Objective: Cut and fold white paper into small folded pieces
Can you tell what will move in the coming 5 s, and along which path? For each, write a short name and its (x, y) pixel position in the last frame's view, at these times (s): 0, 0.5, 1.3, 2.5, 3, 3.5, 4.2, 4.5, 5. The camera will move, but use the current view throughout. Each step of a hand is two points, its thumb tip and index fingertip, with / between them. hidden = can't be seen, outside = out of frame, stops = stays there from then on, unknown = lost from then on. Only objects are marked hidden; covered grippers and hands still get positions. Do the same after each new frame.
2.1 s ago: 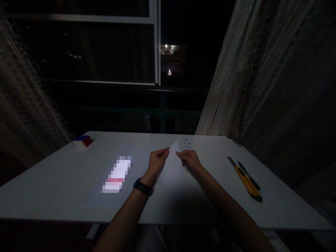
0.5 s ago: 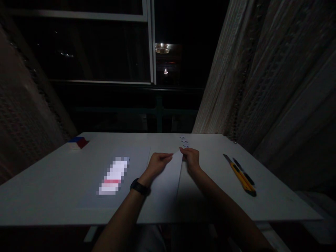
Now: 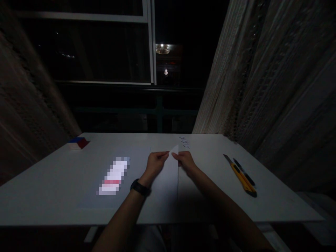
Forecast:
folded white paper sheet: (167, 175) (170, 172) (171, 164) (168, 174) (169, 173) (169, 172) (164, 167) (163, 166) (167, 165)
left hand: (170, 155)/(170, 153) (171, 157)/(170, 159) (168, 153)/(167, 155) (154, 146)/(154, 147) (154, 146)/(155, 147) (165, 152)/(166, 155) (162, 151)/(160, 154) (161, 150)/(158, 153) (163, 149)/(162, 152)
right hand: (173, 152)/(175, 159) (173, 152)/(177, 162) (172, 154)/(176, 162) (166, 166)/(175, 171) (167, 165)/(176, 170) (167, 163)/(178, 168) (169, 163)/(176, 169) (173, 166)/(181, 172) (180, 158)/(180, 158)

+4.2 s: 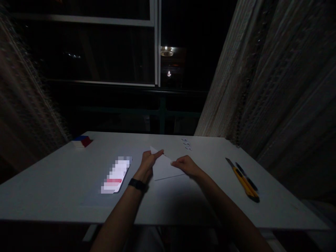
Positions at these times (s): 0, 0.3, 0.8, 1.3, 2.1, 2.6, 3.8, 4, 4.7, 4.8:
folded white paper sheet: (166, 168) (165, 167) (169, 166) (188, 178) (188, 186) (192, 186) (183, 157) (182, 156) (191, 153) (192, 152)
left hand: (165, 152)/(163, 155) (163, 151)/(160, 154) (165, 150)/(164, 154) (174, 165)/(172, 167) (177, 182)/(177, 183) unknown
right hand: (171, 164)/(177, 170) (175, 168)/(183, 174) (183, 160)/(182, 160) (189, 171)/(193, 171) (191, 182)/(192, 180) (193, 179)/(195, 180) (204, 147)/(194, 147) (189, 152)/(188, 151) (199, 149)/(198, 149) (201, 148)/(199, 148)

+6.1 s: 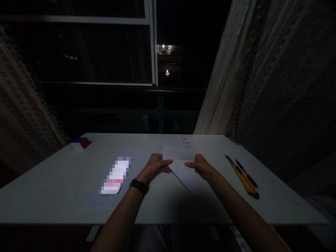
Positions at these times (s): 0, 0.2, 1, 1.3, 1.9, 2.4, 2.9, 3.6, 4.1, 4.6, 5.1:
folded white paper sheet: (181, 164) (181, 164) (182, 153) (190, 181) (186, 187) (184, 186) (185, 187) (189, 189) (195, 188) (196, 187) (192, 186)
left hand: (173, 161)/(171, 162) (174, 161)/(171, 163) (173, 157)/(173, 163) (179, 172)/(177, 176) (177, 173)/(173, 175) (175, 170)/(172, 172) (174, 171)/(171, 173) (179, 182)/(178, 184) (178, 179)/(176, 182) (178, 171)/(180, 171) (180, 179)/(176, 181)
right hand: (186, 166)/(183, 159) (186, 165)/(183, 158) (195, 151)/(193, 148) (194, 156)/(193, 150) (183, 176)/(183, 178) (195, 177)/(194, 180) (213, 179)/(213, 182) (184, 185)/(184, 185) (195, 177)/(195, 177) (196, 178)/(197, 178) (196, 172)/(198, 173)

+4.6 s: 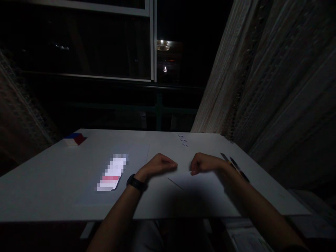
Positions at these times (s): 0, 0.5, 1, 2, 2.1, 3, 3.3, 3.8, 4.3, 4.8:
folded white paper sheet: (192, 183) (188, 182) (190, 177) (177, 156) (177, 159) (175, 162) (176, 163) (178, 164) (182, 165) (183, 166)
left hand: (176, 167)/(177, 168) (177, 175)/(173, 177) (176, 172)/(175, 174) (170, 152)/(171, 156) (170, 153)/(171, 156) (171, 160)/(167, 160) (170, 159)/(167, 162) (171, 160)/(168, 163) (169, 161)/(168, 164) (168, 160)/(168, 162)
right hand: (192, 175)/(193, 174) (193, 169)/(194, 169) (193, 161)/(195, 163) (180, 156)/(181, 147) (180, 159)/(179, 150) (181, 162)/(177, 155) (183, 161)/(180, 157) (185, 160)/(182, 157) (190, 161)/(184, 157) (190, 162)/(184, 156)

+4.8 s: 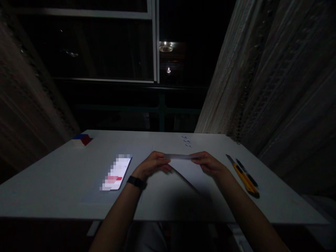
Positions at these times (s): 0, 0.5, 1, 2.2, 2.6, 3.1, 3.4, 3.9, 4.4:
folded white paper sheet: (187, 168) (182, 166) (183, 167) (167, 158) (177, 157) (175, 157) (175, 157) (175, 154) (175, 154)
left hand: (171, 161)/(171, 163) (174, 163)/(172, 166) (174, 163)/(172, 166) (167, 149)/(166, 151) (177, 156)/(174, 160) (172, 155)/(175, 152) (172, 155)/(175, 153) (170, 155)/(174, 153) (170, 155)/(175, 153)
right hand: (193, 163)/(187, 158) (191, 168)/(184, 160) (191, 166)/(184, 158) (177, 170)/(175, 153) (179, 154)/(175, 146) (174, 151)/(172, 149) (175, 152)/(175, 150) (178, 152)/(177, 152) (179, 153)/(179, 152)

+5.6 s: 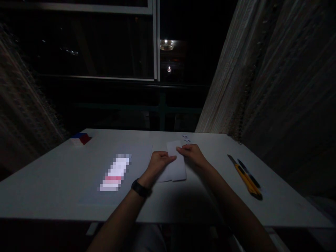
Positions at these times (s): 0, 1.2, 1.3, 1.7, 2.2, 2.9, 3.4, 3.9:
right hand: (177, 149)/(180, 156) (173, 156)/(170, 157) (172, 155)/(169, 157) (172, 154)/(169, 157) (169, 155)/(170, 161) (173, 153)/(173, 159) stops

